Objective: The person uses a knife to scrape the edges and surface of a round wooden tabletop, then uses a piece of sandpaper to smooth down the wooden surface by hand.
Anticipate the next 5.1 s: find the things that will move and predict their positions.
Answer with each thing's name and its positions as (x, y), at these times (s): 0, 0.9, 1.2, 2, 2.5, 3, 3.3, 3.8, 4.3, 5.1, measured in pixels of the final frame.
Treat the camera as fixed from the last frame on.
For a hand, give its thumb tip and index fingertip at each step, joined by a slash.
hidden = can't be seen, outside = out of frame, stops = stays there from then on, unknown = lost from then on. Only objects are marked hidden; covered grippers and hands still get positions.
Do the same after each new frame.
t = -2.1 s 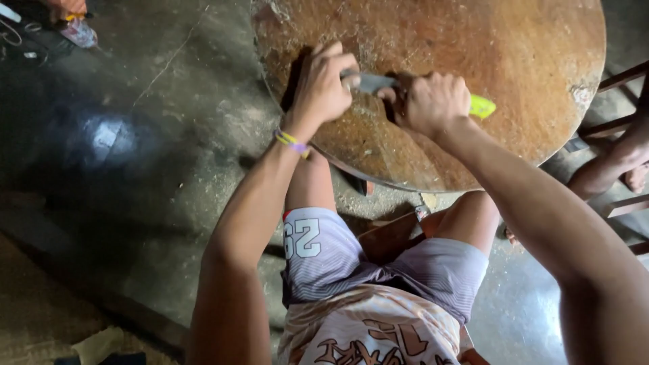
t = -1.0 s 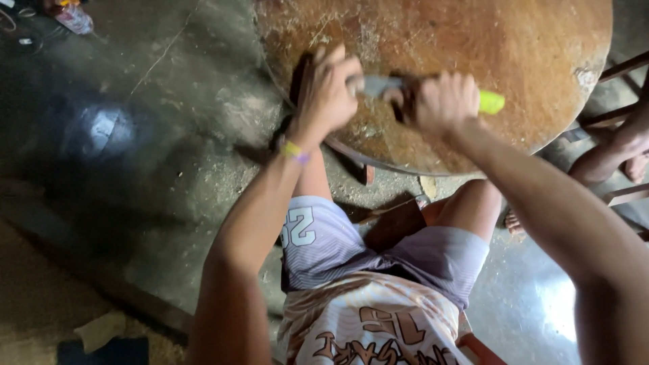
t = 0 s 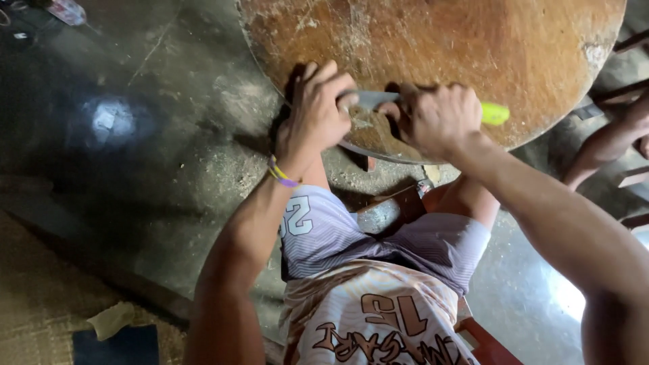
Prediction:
knife with lime-green handle: (424, 104) (433, 124) (426, 112) (439, 135) (435, 82) (443, 98) (450, 110) (451, 111) (450, 122) (453, 143)
left hand: (356, 94)/(347, 99) (359, 121)/(351, 126) (354, 104)/(353, 103) (358, 115)/(365, 116) (356, 108)/(361, 105) (356, 116)/(356, 118) (370, 121)/(364, 124) (363, 120)/(360, 123) (381, 125)/(371, 127) (379, 141)/(372, 141)
right hand: (389, 109)/(414, 109) (393, 132)/(417, 120) (384, 114)/(404, 94) (398, 130)/(439, 142) (389, 96)/(386, 80) (389, 106)/(397, 109) (395, 122)/(394, 115) (393, 119)/(398, 115) (391, 127)/(400, 121) (409, 141)/(406, 135)

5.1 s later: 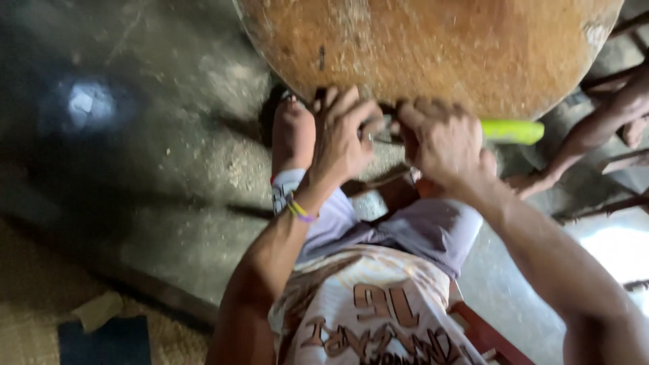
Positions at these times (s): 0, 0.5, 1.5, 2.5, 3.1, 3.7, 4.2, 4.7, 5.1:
knife with lime-green handle: (454, 127) (457, 131) (456, 140) (513, 135) (490, 187) (467, 192) (464, 191) (452, 192) (551, 166)
left hand: (379, 126)/(371, 125) (384, 122)/(373, 125) (389, 121)/(378, 129) (376, 108)/(372, 78) (438, 171)/(449, 109) outside (347, 1)/outside (388, 76)/(395, 23) outside
right hand: (408, 126)/(405, 119) (409, 130)/(404, 123) (407, 135)/(406, 123) (513, 121)/(505, 132) (509, 161)/(493, 174) (488, 161)/(470, 168) (492, 163)/(473, 177) (476, 158)/(458, 172) (595, 122)/(582, 128)

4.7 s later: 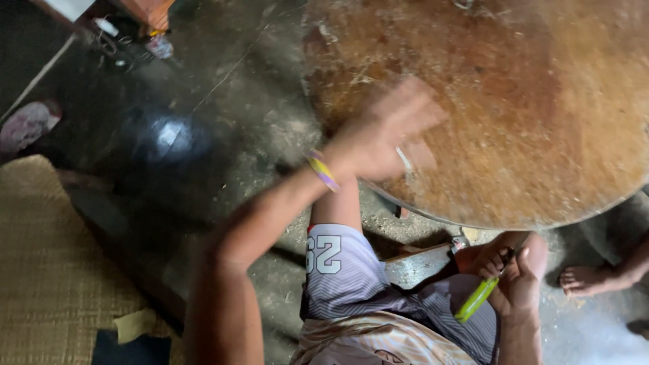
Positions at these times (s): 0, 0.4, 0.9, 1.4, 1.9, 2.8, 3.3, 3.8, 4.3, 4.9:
knife with lime-green handle: (496, 277) (611, 271) (485, 82) (485, 63) (481, 68) (479, 67) (476, 68) (476, 72) (563, 61) (560, 65)
left hand: (431, 159)/(442, 118) (372, 42)/(357, 11) (412, 54)/(418, 42) (402, 66)/(407, 62) (401, 67)/(403, 66) (385, 75)/(400, 64) (392, 75)/(396, 71) (383, 80)/(391, 78) (447, 142)/(450, 108) (291, 6)/outside
right hand: (525, 244)/(504, 256) outside (428, 69)/(440, 61) (427, 58)/(445, 63) (419, 59)/(443, 71) (416, 59)/(440, 70) (417, 67)/(433, 66) (418, 73)/(438, 75) (529, 14)/(536, 43) (516, 24)/(532, 53)

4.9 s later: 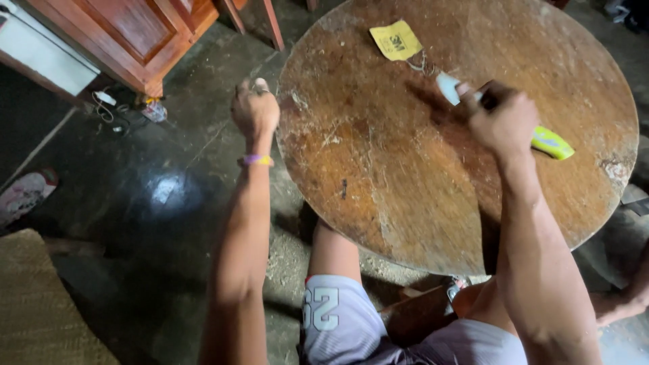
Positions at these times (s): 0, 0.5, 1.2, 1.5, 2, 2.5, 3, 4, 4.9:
knife with lime-green handle: (504, 118) (454, 127) (433, 111) (433, 113) (476, 116) (442, 79) (433, 85) (536, 155) (565, 168)
left hand: (258, 84)/(248, 79) (371, 105)/(368, 110) (363, 119)/(360, 121) (361, 116)/(358, 121) (359, 98)/(365, 85) (361, 103)/(368, 74) (356, 99)/(367, 74) (355, 92)/(357, 60) (248, 117)/(232, 139)
right hand: (458, 86)/(478, 108) (397, 124)/(407, 107) (378, 124)/(389, 108) (377, 129)/(396, 112) (434, 100)/(446, 102) (387, 87)/(401, 82) (387, 82)/(394, 83) (497, 123)/(511, 138) (513, 134)/(528, 144)

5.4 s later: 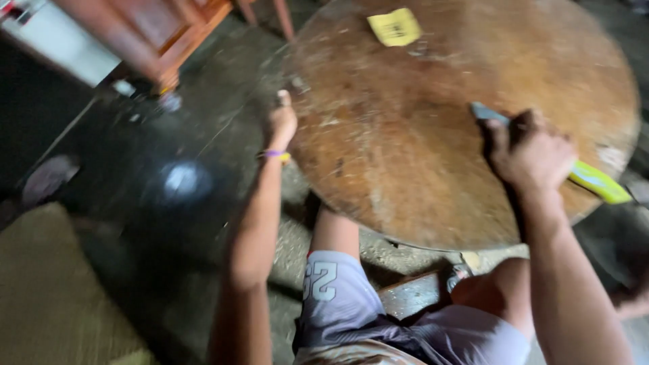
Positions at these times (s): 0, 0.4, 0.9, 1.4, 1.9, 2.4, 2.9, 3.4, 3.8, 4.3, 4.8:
knife with lime-green handle: (550, 154) (536, 150) (541, 148) (356, 107) (362, 95) (366, 107) (362, 108) (363, 119) (364, 137) (360, 123) (403, 110)
left hand: (282, 89)/(291, 106) (283, 112)/(286, 123) (282, 132)/(286, 146) (305, 128)/(307, 119) (304, 113)/(299, 109) (307, 114)/(300, 115) (307, 110)/(301, 111) (306, 115)/(300, 115) (306, 129)/(299, 131) (301, 124)/(297, 125) (343, 115)/(336, 117)
right hand: (491, 121)/(516, 129) (492, 123)/(514, 134) (524, 135)/(527, 136) (328, 118)/(327, 113) (336, 116)/(369, 111) (335, 125)/(369, 121) (328, 115)/(358, 122) (319, 124)/(348, 123) (326, 139)/(360, 151) (326, 132)/(351, 132) (374, 121)/(403, 126)

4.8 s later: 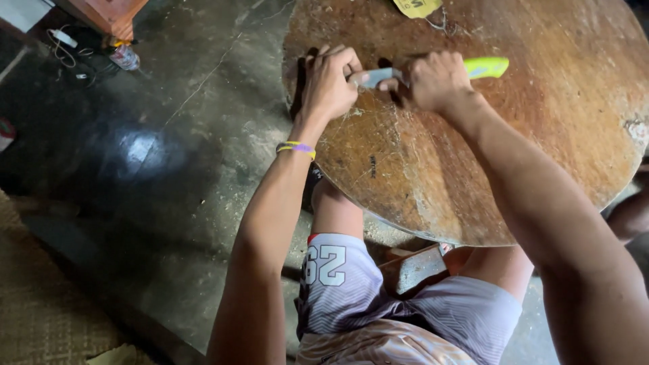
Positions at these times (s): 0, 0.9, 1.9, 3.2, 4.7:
knife with lime-green handle: (430, 73) (435, 82) (454, 158) (440, 91) (449, 92)
left hand: (361, 77)/(354, 78) (356, 74)/(358, 76) (375, 152)/(370, 154) (364, 84)/(363, 88) (374, 79)/(373, 83)
right hand: (393, 85)/(425, 92) (382, 89)/(422, 89) (422, 173)/(435, 182) (398, 97)/(398, 72) (407, 94)/(428, 98)

